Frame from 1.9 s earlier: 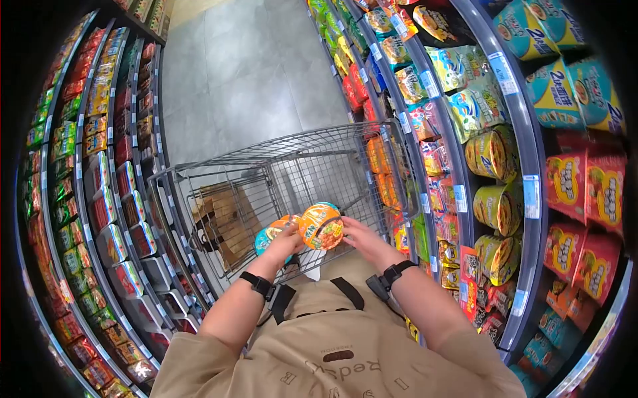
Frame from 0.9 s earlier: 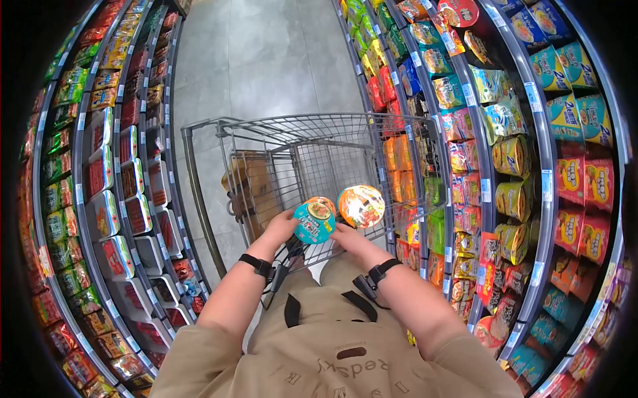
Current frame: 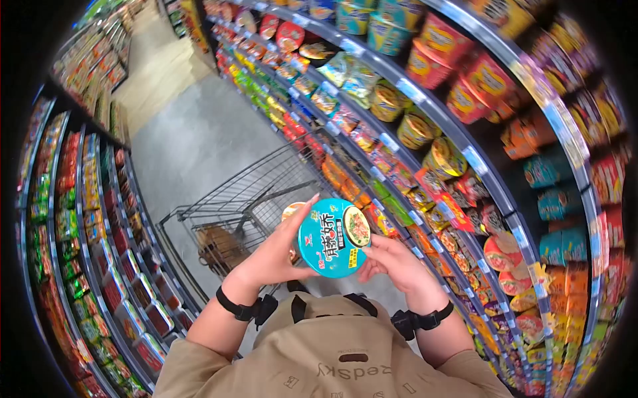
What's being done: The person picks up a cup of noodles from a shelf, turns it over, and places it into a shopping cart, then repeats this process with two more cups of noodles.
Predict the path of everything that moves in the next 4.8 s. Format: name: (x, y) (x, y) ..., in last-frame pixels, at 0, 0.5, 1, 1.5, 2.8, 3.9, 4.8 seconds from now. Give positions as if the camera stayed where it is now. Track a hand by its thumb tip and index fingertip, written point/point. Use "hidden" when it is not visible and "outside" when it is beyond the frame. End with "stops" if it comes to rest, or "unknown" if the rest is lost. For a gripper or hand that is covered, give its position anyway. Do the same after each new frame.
teal noodle cup: (334, 238) (474, 270) (534, 264) (557, 229) (545, 211) stops
left hand: (320, 275)/(313, 199) (472, 264)/(464, 214) (532, 278)/(530, 227) (546, 248)/(554, 198) (485, 246)/(500, 224) (276, 284)/(265, 256) (260, 262)/(252, 244)
right hand: (367, 246)/(353, 246) (484, 287)/(478, 281) (530, 304)/(533, 278) (553, 267)/(562, 245) (521, 310)/(520, 297) (432, 284)/(420, 274) (323, 217)/(318, 214)

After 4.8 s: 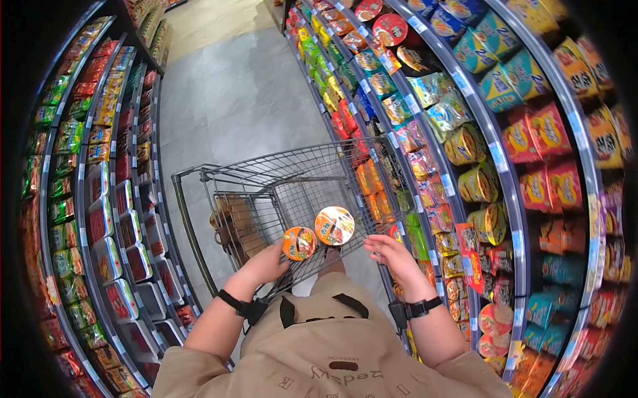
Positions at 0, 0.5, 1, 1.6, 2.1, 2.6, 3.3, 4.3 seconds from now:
orange noodle cup: (335, 226) (335, 224) (333, 200) (302, 236) (285, 230) (296, 232) (305, 274) (509, 320)
left hand: (287, 263)/(282, 239) (324, 241)/(315, 232) (326, 231)/(312, 181) (267, 239)/(259, 233) (289, 250)/(266, 235) (278, 251)/(263, 223) (293, 299)/(280, 235) (492, 339)/(518, 303)
right hand: (376, 244)/(369, 237) (351, 221)/(348, 211) (365, 195)/(352, 186) (329, 226)/(331, 217) (299, 242)/(299, 227) (317, 218)/(309, 218) (359, 301)/(347, 270) (501, 364)/(511, 338)

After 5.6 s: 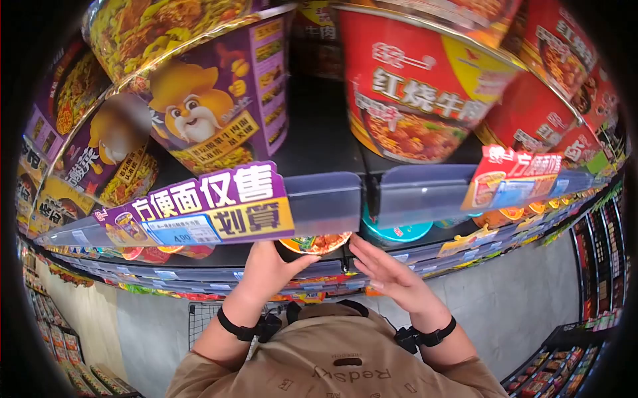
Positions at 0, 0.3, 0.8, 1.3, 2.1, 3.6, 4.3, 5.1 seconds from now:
orange noodle cup: (313, 243) (314, 228) stops
orange noodle cup: (256, 371) (256, 371) (256, 371) (256, 371) (256, 371) (205, 373) outside outside
left hand: (315, 259)/(289, 220) (310, 268)/(271, 214) (288, 366)/(263, 353) outside outside (221, 390)/(203, 382) outside outside
right hand: (370, 284)/(360, 238) (425, 309)/(410, 271) (426, 336)/(407, 324) (347, 390)/(330, 385) outside (204, 361)/(209, 364) outside outside

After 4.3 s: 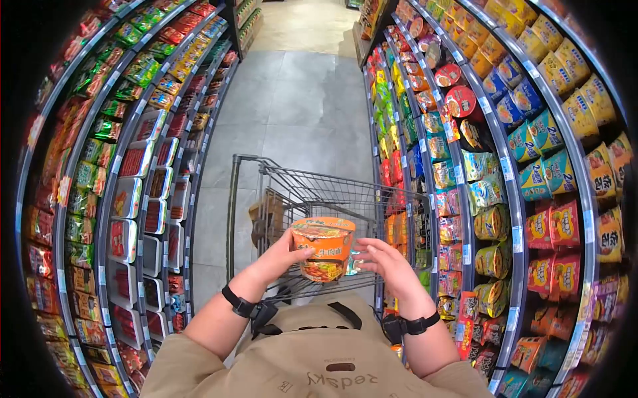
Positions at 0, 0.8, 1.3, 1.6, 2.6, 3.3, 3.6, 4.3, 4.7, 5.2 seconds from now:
orange noodle cup: (322, 248) (377, 326) (467, 363) (505, 367) (535, 318) stops
left hand: (313, 250)/(313, 227) (365, 343)/(379, 307) (445, 376)/(481, 345) (489, 381)/(517, 350) (530, 325)/(544, 305) (528, 325)/(545, 305) (506, 330)/(532, 311) (440, 333)/(469, 309) (340, 312)/(362, 283) (243, 271)/(258, 249)
right hand: (370, 247)/(359, 240) (389, 355)/(396, 332) (452, 397)/(462, 379) outside/(507, 387) (522, 358)/(541, 338) (517, 365)/(532, 343) (498, 388)/(505, 365) (453, 390)/(452, 376) (425, 368)/(422, 351) (373, 321)/(364, 308)

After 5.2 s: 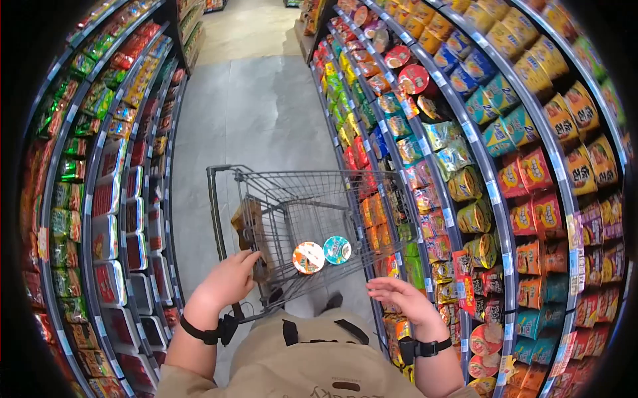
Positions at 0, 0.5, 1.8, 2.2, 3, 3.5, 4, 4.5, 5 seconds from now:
orange noodle cup: (308, 258) (308, 255) (333, 249) (365, 284) (497, 335) (522, 313) (542, 268) (532, 260) (546, 257)
left hand: (248, 279)/(257, 253) (295, 262)/(295, 252) (333, 281)/(322, 212) (381, 309)/(372, 247) (504, 354)/(517, 324) (531, 325)/(535, 299) (543, 280)/(553, 246) (539, 263)/(545, 245) (541, 267)/(554, 238)
right hand: (385, 294)/(373, 284) (339, 252)/(336, 248) (382, 243)/(363, 258) (432, 317)/(410, 296) (503, 379)/(516, 358) (522, 361)/(535, 338) (548, 302)/(558, 285) (550, 289)/(556, 278) (557, 308)/(558, 292)

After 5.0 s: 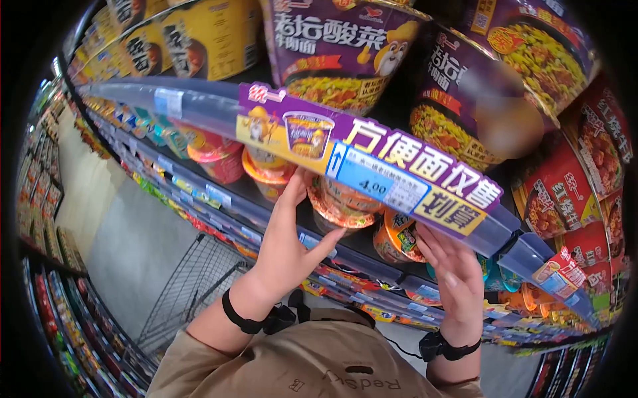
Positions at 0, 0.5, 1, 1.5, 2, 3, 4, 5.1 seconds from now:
orange noodle cup: (344, 196) (349, 183) stops
teal noodle cup: (231, 325) (231, 325) (231, 325) (231, 325) (231, 325) (233, 323) (177, 354) (209, 385)
left hand: (337, 233)/(301, 170) (252, 364)/(232, 346) outside/(196, 389) outside/(153, 397) (174, 395)/(170, 388) (233, 334)/(237, 335) (165, 365)/(168, 355) (198, 382)/(202, 371)
right hand: (447, 278)/(442, 221) (440, 347)/(423, 325) (396, 359)/(383, 348) (284, 370)/(273, 362) (215, 350)/(212, 345) (224, 320)/(234, 313) (181, 341)/(185, 346) (223, 397)/(223, 377)

